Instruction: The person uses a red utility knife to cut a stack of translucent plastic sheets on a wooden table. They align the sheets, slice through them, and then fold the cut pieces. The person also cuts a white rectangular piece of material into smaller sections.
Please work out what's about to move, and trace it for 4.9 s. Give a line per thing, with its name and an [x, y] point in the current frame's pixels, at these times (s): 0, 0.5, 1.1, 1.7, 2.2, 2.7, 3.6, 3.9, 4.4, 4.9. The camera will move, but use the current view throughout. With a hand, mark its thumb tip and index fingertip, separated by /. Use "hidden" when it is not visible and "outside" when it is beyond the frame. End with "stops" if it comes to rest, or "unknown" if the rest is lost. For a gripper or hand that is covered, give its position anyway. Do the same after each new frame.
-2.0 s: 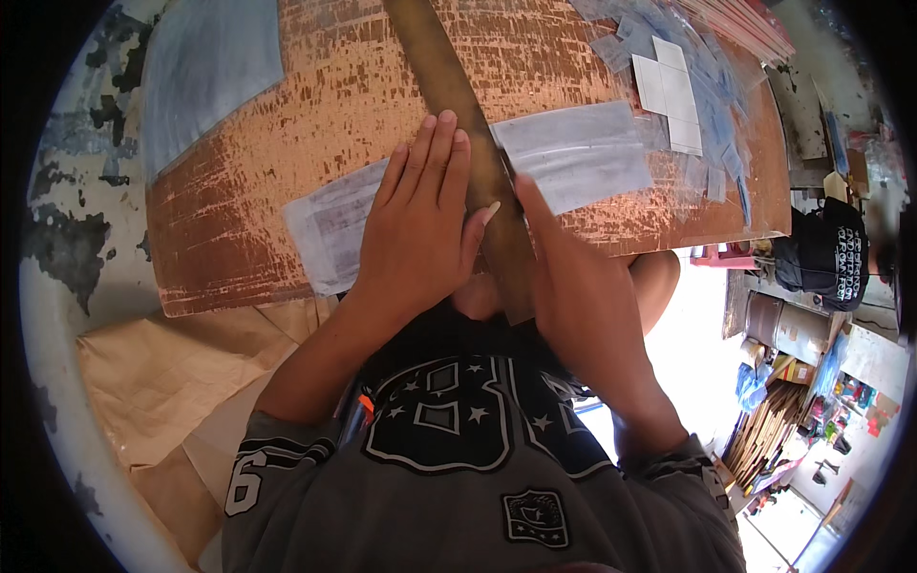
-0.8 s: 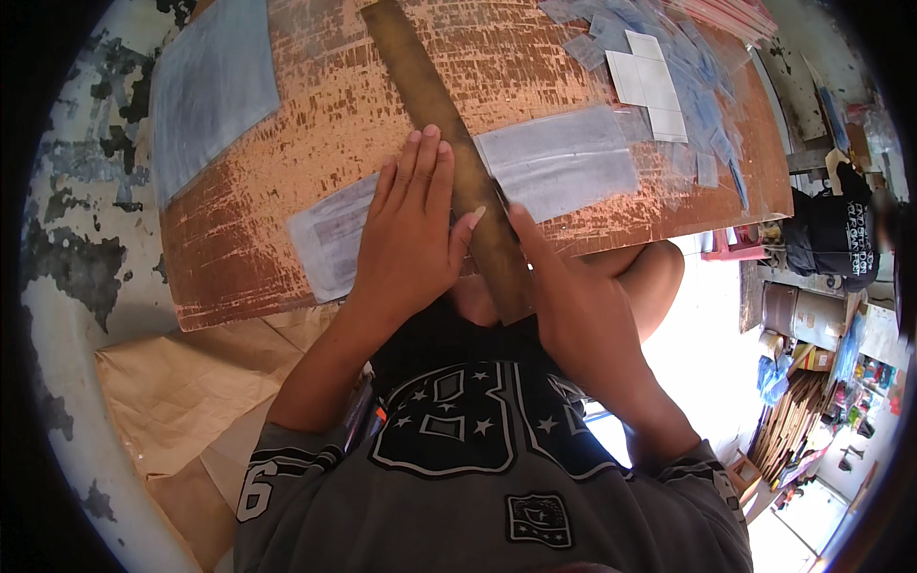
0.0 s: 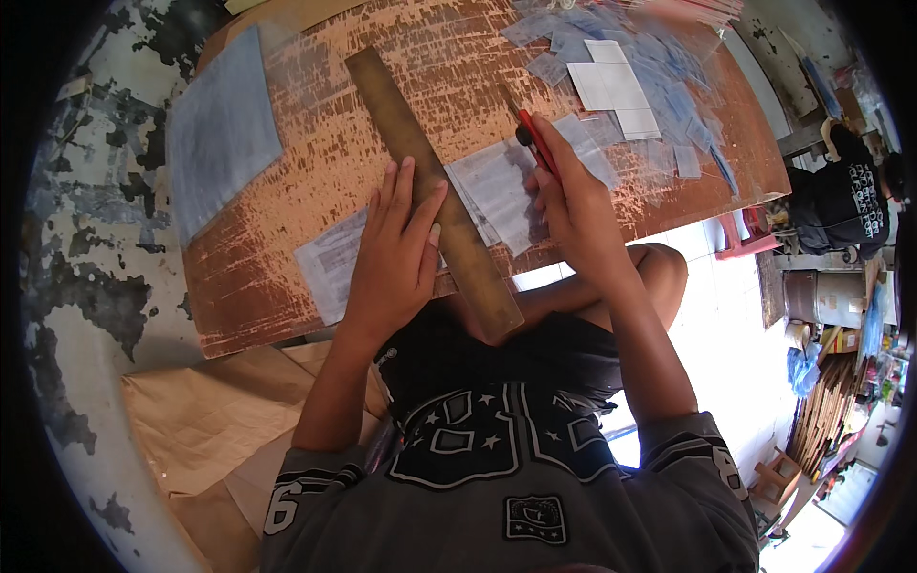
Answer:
red utility knife: [533, 138] [590, 62] [615, 77] [629, 99] stops
long brown ruler: [431, 186] [432, 182] [426, 176] [419, 169] [521, 109] [705, 120] [702, 127] stops
long stack of translucent plastic sheets: [335, 261] [367, 260] [395, 240] [403, 236] [418, 219] [408, 224] [403, 233] [399, 238] stops
cut translucent plastic piece: [523, 179] [544, 103] [539, 93] stops
left hand: [440, 233]/[439, 185] [413, 236]/[409, 204] [432, 280]/[378, 213] [421, 283]/[374, 200] [422, 285]/[367, 203] [407, 287]/[361, 205] [427, 288]/[376, 200] [428, 285]/[379, 201] [429, 287]/[376, 203] [430, 216]/[401, 183]
right hand: [540, 180]/[536, 118] [588, 97]/[595, 47] [612, 103]/[634, 67] [455, 296]/[480, 207] [550, 257]/[577, 169] [682, 173]/[715, 148] [588, 174]/[607, 162] [596, 165]/[611, 159] [600, 157]/[600, 137] [594, 159]/[588, 137]

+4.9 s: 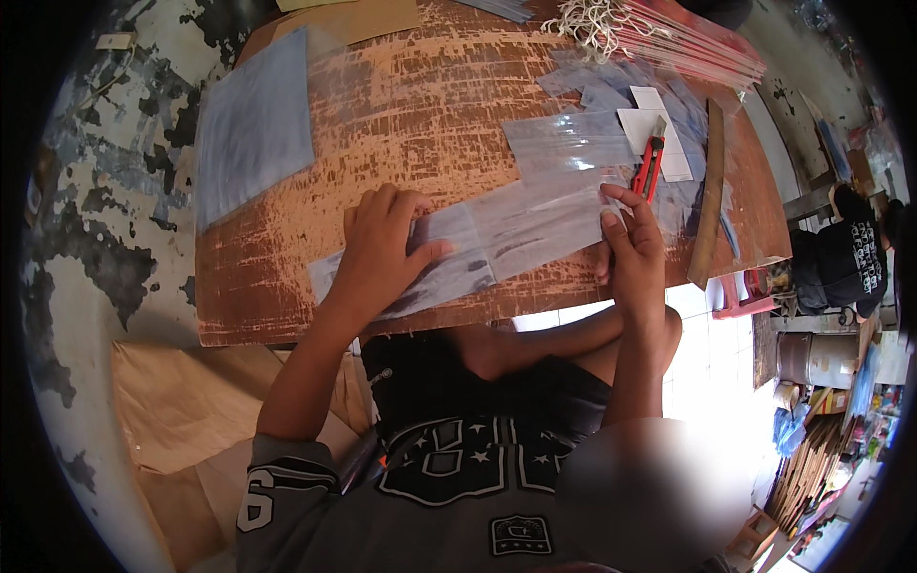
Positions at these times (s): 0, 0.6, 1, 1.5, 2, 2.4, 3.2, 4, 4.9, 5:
red utility knife: [649, 165] [649, 165] [649, 165] [649, 165] [661, 156] [604, 194] [469, 274] [475, 294] stops
long stack of translucent plastic sheets: [415, 268] [412, 286] [414, 285] [399, 284] [399, 296] stops
cut translucent plastic piece: [545, 223] [530, 219] [526, 221] [509, 216] [509, 220] [506, 225] [514, 228] stops
left hand: [447, 247]/[424, 211] [447, 227]/[431, 220] [447, 234]/[447, 234] [423, 229]/[416, 232] [428, 230]/[422, 232] [428, 234]/[419, 236] stops
right hand: [607, 214]/[605, 192] [605, 215]/[591, 204] [600, 218]/[588, 200] [607, 216]/[614, 194] [651, 157]/[678, 147] [601, 227]/[599, 199] [484, 332]/[485, 256] [522, 350]/[491, 280] [507, 337]/[500, 264] [502, 340]/[493, 270]

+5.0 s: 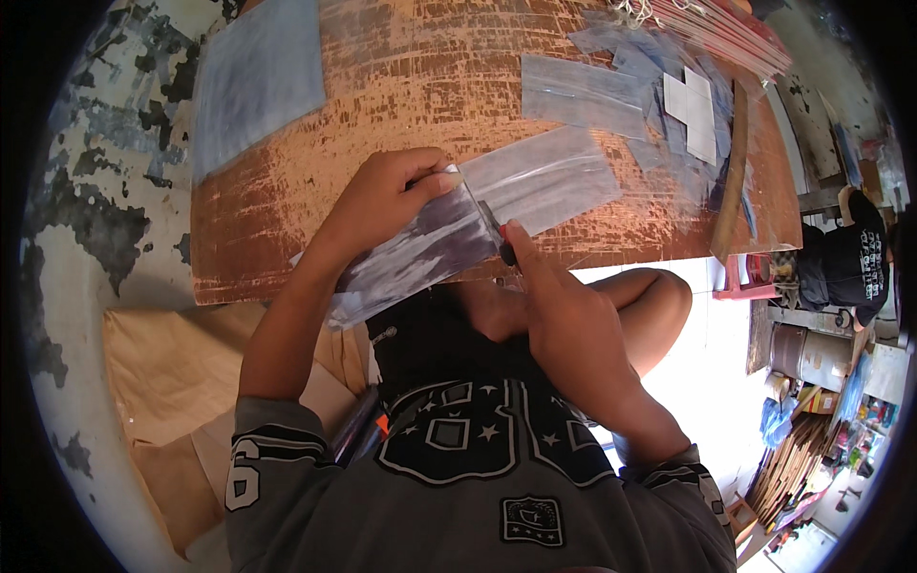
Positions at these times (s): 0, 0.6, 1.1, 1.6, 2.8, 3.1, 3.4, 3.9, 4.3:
red utility knife: [506, 245] [516, 287] [562, 264] [680, 153] [675, 166] stops
long stack of translucent plastic sheets: [415, 251] [415, 255] [387, 244] [395, 254] [323, 213] [238, 126] [267, 101] [261, 113] [261, 113]
cut translucent plastic piece: [583, 95] [583, 95] [583, 95] [583, 95] [583, 95] [583, 95] [583, 95] [587, 97] [562, 84]
left hand: [449, 183]/[432, 187] [449, 183]/[432, 186] [403, 166]/[396, 175] [337, 151]/[348, 144] [285, 130]/[289, 130] [250, 54]/[252, 63] [276, 19]/[268, 14] [552, 114]/[558, 44] [530, 74]/[508, 57]
right hand: [523, 299]/[519, 223] [555, 347]/[530, 277] [577, 307]/[582, 240] [665, 179]/[690, 150] [677, 194]/[704, 171] [682, 207]/[712, 185] [687, 220]/[717, 199] [681, 238]/[709, 214] [681, 242]/[710, 216]

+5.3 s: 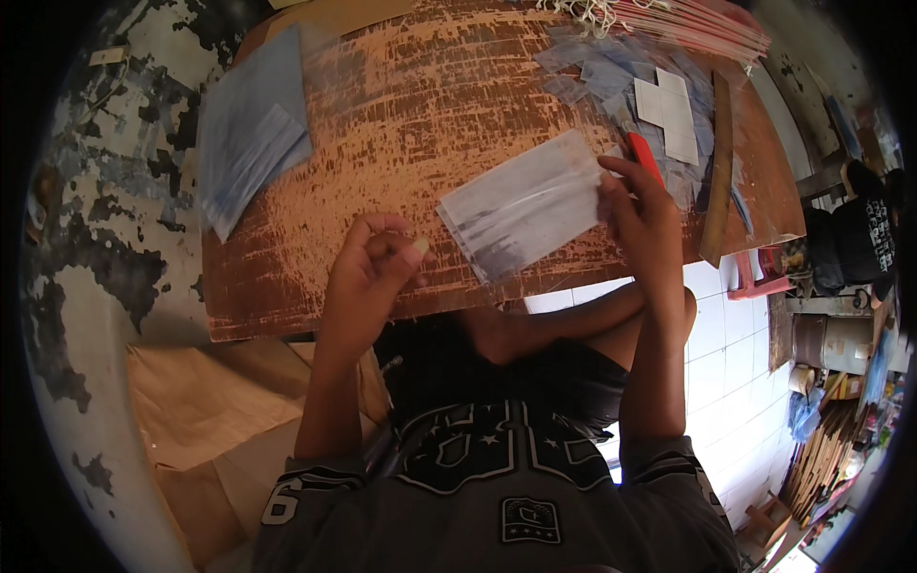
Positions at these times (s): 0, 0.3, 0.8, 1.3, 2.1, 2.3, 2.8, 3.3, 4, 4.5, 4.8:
cut translucent plastic piece: [521, 201] [515, 211] [509, 213] [508, 195] [473, 195] [472, 197] [468, 198] [493, 232] [494, 218] [636, 141] [633, 139]
left hand: [414, 243]/[408, 226] [424, 278]/[427, 247] [411, 269]/[423, 237] [423, 259]/[420, 232] [386, 243]/[378, 222] [386, 246]/[378, 224] [386, 230]/[387, 228] [399, 229]/[370, 184] [424, 231]/[397, 138] [388, 213]/[377, 157] [527, 302]/[532, 233]
right hand: [610, 179]/[605, 166] [590, 185]/[595, 178] [580, 186]/[587, 184] [588, 176]/[585, 153] [557, 192]/[561, 174] [560, 193]/[562, 173] [554, 192]/[554, 176] [558, 247]/[550, 234] [556, 239]/[547, 228] [692, 197]/[687, 176] [692, 199]/[684, 181]

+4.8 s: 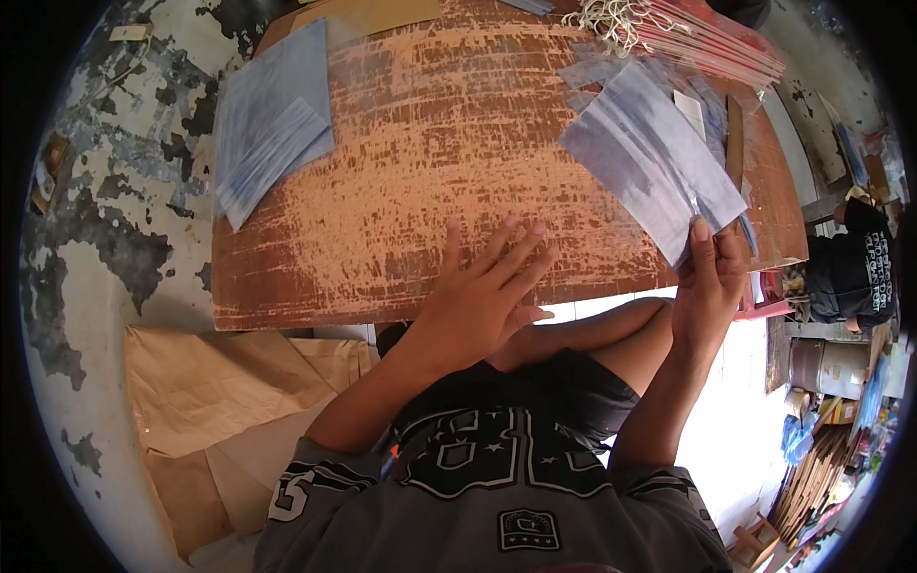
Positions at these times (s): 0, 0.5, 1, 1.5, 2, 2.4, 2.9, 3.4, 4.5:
cut translucent plastic piece: [651, 159] [651, 162] [653, 173] [647, 166] [628, 177] [524, 227] [489, 221] [491, 215] [482, 218]
left hand: [539, 310]/[548, 244] [428, 220]/[387, 166] [511, 239]/[500, 183] [484, 270]/[474, 202] [362, 210]/[335, 169] [430, 227]/[432, 193] [404, 234]/[403, 213] [407, 231]/[400, 216] [412, 218]/[410, 226]
right hand: [703, 219]/[696, 202] [697, 219]/[690, 207] [698, 231]/[691, 218] [694, 223]/[686, 210] [676, 230]/[668, 215] [590, 240]/[578, 224] [563, 229]/[560, 206] [577, 233]/[583, 206] [558, 207]/[556, 207]

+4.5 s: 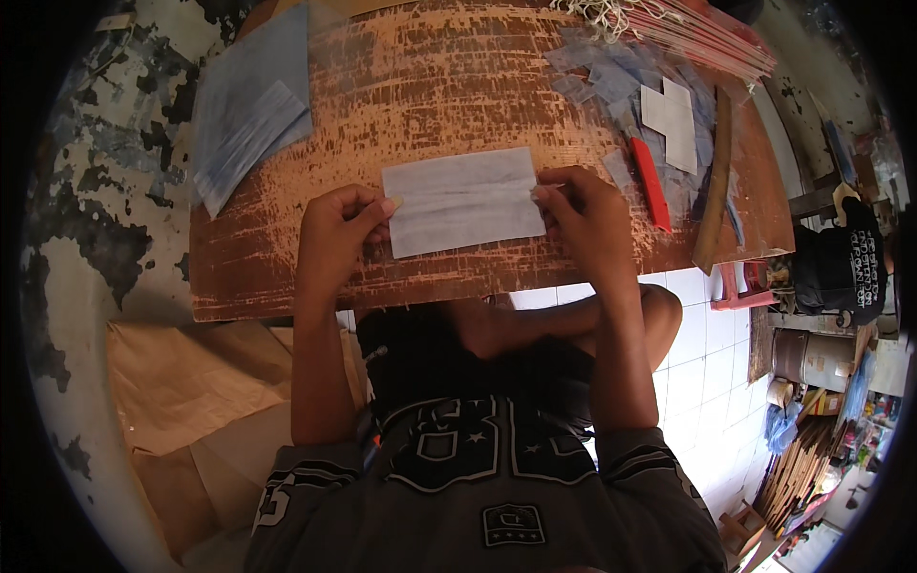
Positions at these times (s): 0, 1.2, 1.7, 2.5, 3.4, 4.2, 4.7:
left hand: [391, 201]/[389, 209] [418, 262]/[412, 246] [417, 260]/[417, 248] [419, 254]/[417, 244] [420, 252]/[417, 243] [428, 251]/[417, 236] [431, 247]/[423, 213]
right hand: [542, 189]/[540, 190] [529, 239]/[525, 223] [530, 238]/[527, 222] [530, 234]/[528, 218] stops

